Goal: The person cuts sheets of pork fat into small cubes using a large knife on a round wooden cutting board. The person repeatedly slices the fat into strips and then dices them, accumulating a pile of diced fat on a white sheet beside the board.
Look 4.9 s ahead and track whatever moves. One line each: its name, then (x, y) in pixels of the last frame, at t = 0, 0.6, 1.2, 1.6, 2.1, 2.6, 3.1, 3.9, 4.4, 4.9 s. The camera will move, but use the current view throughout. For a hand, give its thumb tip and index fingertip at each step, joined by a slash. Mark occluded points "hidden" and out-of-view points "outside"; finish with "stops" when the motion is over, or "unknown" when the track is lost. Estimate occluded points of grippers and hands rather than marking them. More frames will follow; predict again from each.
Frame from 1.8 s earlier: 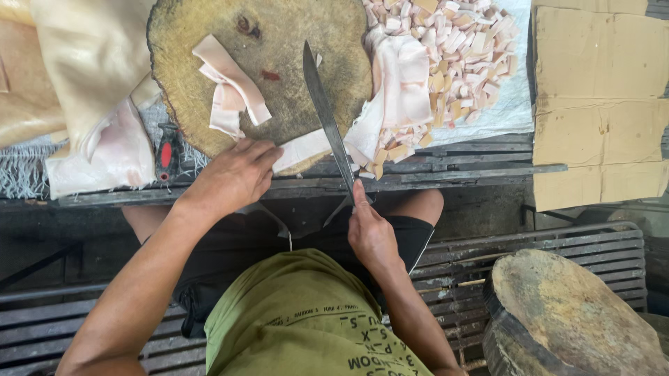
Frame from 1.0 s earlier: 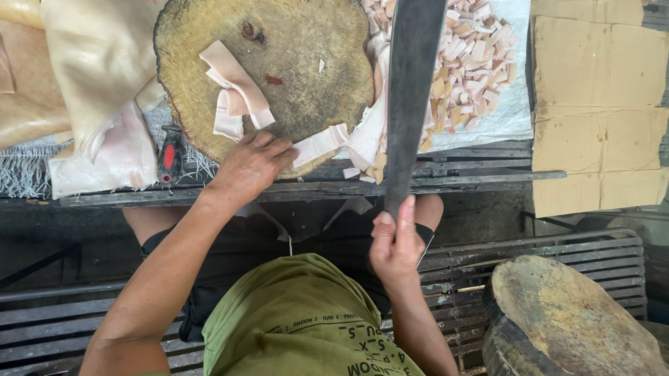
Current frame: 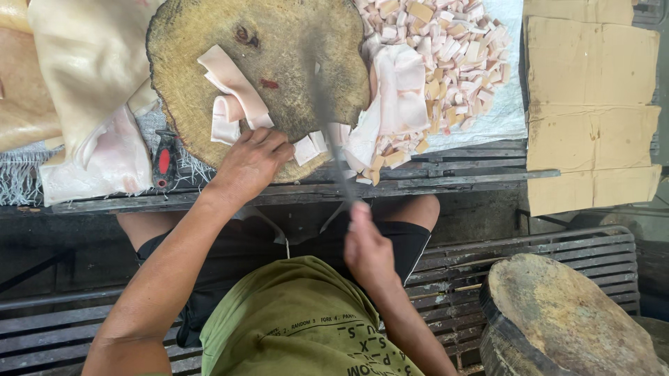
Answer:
large machete knife: (329, 131) (318, 171) (369, 130) (395, 104) (393, 103) (350, 121) (336, 140) (362, 137) (358, 138) (383, 125)
pork fat strip: (226, 120) (227, 105) (312, 141) (307, 141) (314, 140) (317, 142) (316, 144) (312, 150) hidden hidden
pork fat strip: (236, 85) (236, 85) (236, 85) (236, 85) (236, 85) (236, 85) (236, 85) (256, 84) (240, 92) (196, 47)
pork fat strip: hidden hidden hidden hidden hidden hidden hidden hidden (265, 79) (211, 88)
left hand: (281, 162)/(287, 153) (217, 104)/(216, 104) (303, 138)/(300, 122) (281, 145)/(281, 122) (293, 140)/(289, 116) (297, 140)/(294, 135) (300, 137)/(301, 140) (261, 106)/(273, 77) (225, 111)/(219, 89) (200, 60)/(192, 57)
right hand: (348, 230)/(349, 203) (354, 242)/(361, 210) (376, 209)/(390, 174) (379, 215)/(404, 190) (379, 213)/(400, 194) (363, 221)/(376, 190) (357, 222)/(363, 191) (371, 237)/(386, 206) (374, 214)/(383, 185) (386, 208)/(399, 175)

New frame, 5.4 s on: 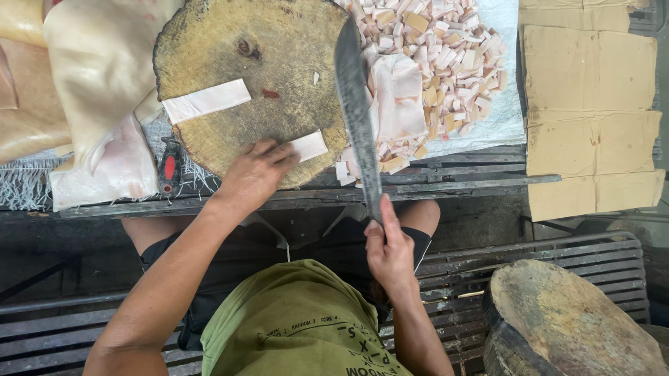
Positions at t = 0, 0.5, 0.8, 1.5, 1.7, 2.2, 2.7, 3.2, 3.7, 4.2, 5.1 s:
large machete knife: (361, 131) (335, 137) (312, 148) (349, 129) (314, 152) (293, 161) (298, 197) (354, 132) (328, 143) (326, 137) (310, 157)
pork fat strip: (297, 150) (285, 160) (283, 159) (289, 155) (293, 155) (284, 160) hidden hidden hidden hidden hidden
pork fat strip: (207, 101) (207, 101) (207, 101) (207, 101) (207, 101) (207, 101) (223, 105) (294, 155) (284, 163) stops
left hand: (279, 171)/(293, 156) (270, 182)/(271, 158) (260, 184)/(267, 164) (262, 177)/(274, 162) (266, 176)/(276, 162) (252, 165)/(258, 149) (211, 118)/(201, 88) (288, 168)/(283, 147) (266, 181)/(265, 155) (273, 182)/(270, 154) (280, 174)/(273, 147)
right hand: (377, 228)/(390, 195) (363, 231)/(370, 199) (347, 234)/(348, 200) (368, 232)/(382, 204) (347, 238)/(349, 205) (338, 247)/(337, 212) (347, 265)/(349, 231) (376, 221)/(385, 187) (359, 227)/(364, 195) (359, 228)/(366, 196) (345, 238)/(348, 206)

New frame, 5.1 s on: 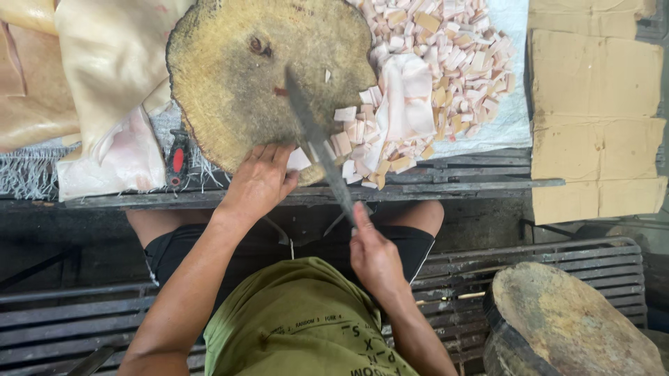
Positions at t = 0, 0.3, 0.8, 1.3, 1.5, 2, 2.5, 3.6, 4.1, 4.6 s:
large machete knife: (323, 155) (346, 143) (415, 131) (460, 146) (465, 151) (457, 156) (355, 170) (389, 137) (402, 136) (474, 147)
pale pink pork fat sheet: (401, 102) (401, 102) (401, 102) (433, 91) (432, 95) (428, 96) (306, 34) (309, 107) (361, 77) (345, 86)
left hand: (293, 170)/(287, 143) (292, 174)/(274, 141) (322, 177)/(311, 125) (409, 125)/(418, 74) (412, 110)/(388, 82) (414, 61)/(411, 61) outside (281, 144)/(234, 111) (377, 63)/(371, 29) unknown
right hand: (355, 236)/(360, 204) (357, 239)/(371, 219) (403, 220)/(420, 190) (432, 218)/(453, 197) (436, 219)/(455, 198) (432, 222)/(452, 202) (389, 250)/(394, 218) (391, 209)/(400, 178) (402, 208)/(414, 180) (453, 201)/(475, 175)

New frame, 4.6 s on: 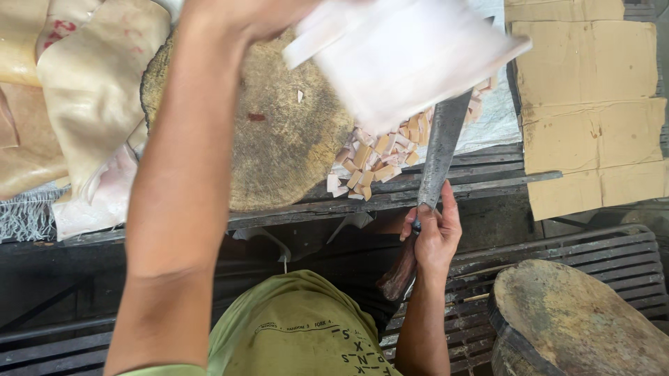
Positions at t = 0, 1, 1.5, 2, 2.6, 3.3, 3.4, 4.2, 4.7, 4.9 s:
large machete knife: (439, 151) (311, 153) (328, 145) (312, 145) (325, 166) (349, 111) (487, 136) (331, 124) (305, 156) (309, 154)
pale pink pork fat sheet: (290, 107) (275, 119) (274, 125) (274, 127) (275, 125) (268, 149) (271, 150) (269, 160) (260, 174) (265, 164)
right hand: (423, 208)/(443, 179) (339, 235)/(344, 203) (348, 232)/(355, 201) (347, 228)/(353, 197) (353, 248)/(357, 215) (365, 232)/(382, 203) (372, 226)/(394, 221) (358, 233)/(370, 201) (336, 233)/(339, 200) (340, 229)/(344, 197)

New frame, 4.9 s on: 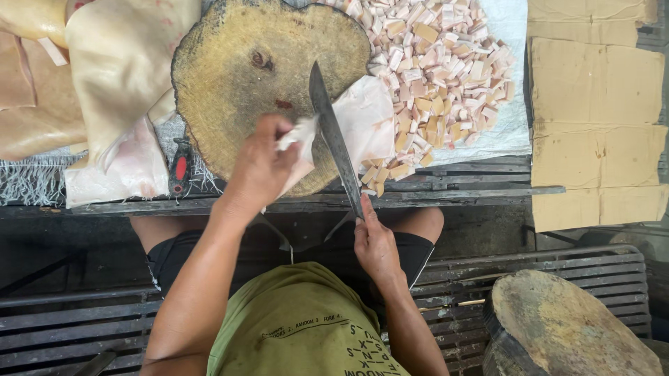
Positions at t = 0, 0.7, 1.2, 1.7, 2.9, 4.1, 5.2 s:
large machete knife: (337, 146) (339, 138) (360, 124) (314, 153) (323, 151) (302, 156) (314, 143)
pale pink pork fat sheet: (297, 151) (288, 153) (283, 155) (285, 160) (276, 156) (262, 177) (288, 162)
left hand: (296, 144)/(285, 131) (270, 167)/(227, 130) (270, 178)/(228, 137) (273, 174)/(238, 135) (263, 178)/(236, 165) (255, 190)/(229, 171) (257, 158)/(254, 143)
right hand: (359, 224)/(367, 193) (358, 229)/(369, 198) (378, 233)/(390, 203) (348, 235)/(351, 198) (358, 236)/(364, 207) (341, 232)/(344, 198) (345, 227)/(352, 195)

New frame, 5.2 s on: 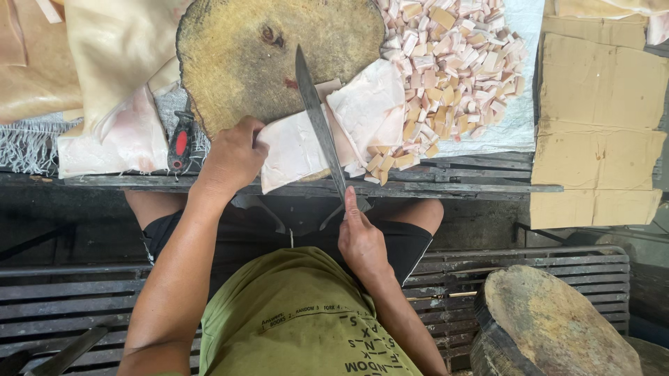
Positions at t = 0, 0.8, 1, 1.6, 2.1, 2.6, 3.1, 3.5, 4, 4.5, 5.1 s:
large machete knife: (322, 131) (338, 124) (347, 114) (506, 123) (356, 115) (306, 133) (415, 131) (417, 142) (391, 133) (366, 127) (412, 121)
pale pink pork fat sheet: (294, 149) (289, 153) (306, 144) (307, 143) (301, 139) (294, 140) hidden hidden hidden hidden hidden
half sheet of pork fat: (370, 108) (370, 108) (370, 108) (370, 108) (370, 108) (370, 108) (370, 108) (400, 99) (365, 113) (389, 97) (393, 122)
bunch of pork fat strips: (343, 136) (343, 136) (343, 136) (343, 136) (343, 136) (343, 136) (338, 138) (356, 126) (301, 84) (269, 75) (264, 67)
pork fat strip: hidden hidden hidden hidden hidden hidden hidden hidden hidden (268, 54) (336, 114)
left hand: (262, 143)/(260, 127) (264, 148)/(263, 134) (278, 140)/(273, 127) (276, 138)/(272, 127) (284, 132)/(274, 118) (262, 142)/(247, 122) (302, 167)/(345, 121) (336, 147)/(354, 115) (296, 127)/(282, 64) (248, 39)/(247, 30) (322, 111)/(330, 90)
right hand: (349, 218)/(358, 186) (360, 211)/(369, 178) (358, 218)/(370, 186) (397, 232)/(426, 225) (365, 218)/(383, 187) (345, 219)/(348, 185) (399, 215)/(421, 184) (400, 217)/(421, 192) (383, 212)/(399, 183) (382, 205)/(392, 175) (400, 204)/(418, 173)

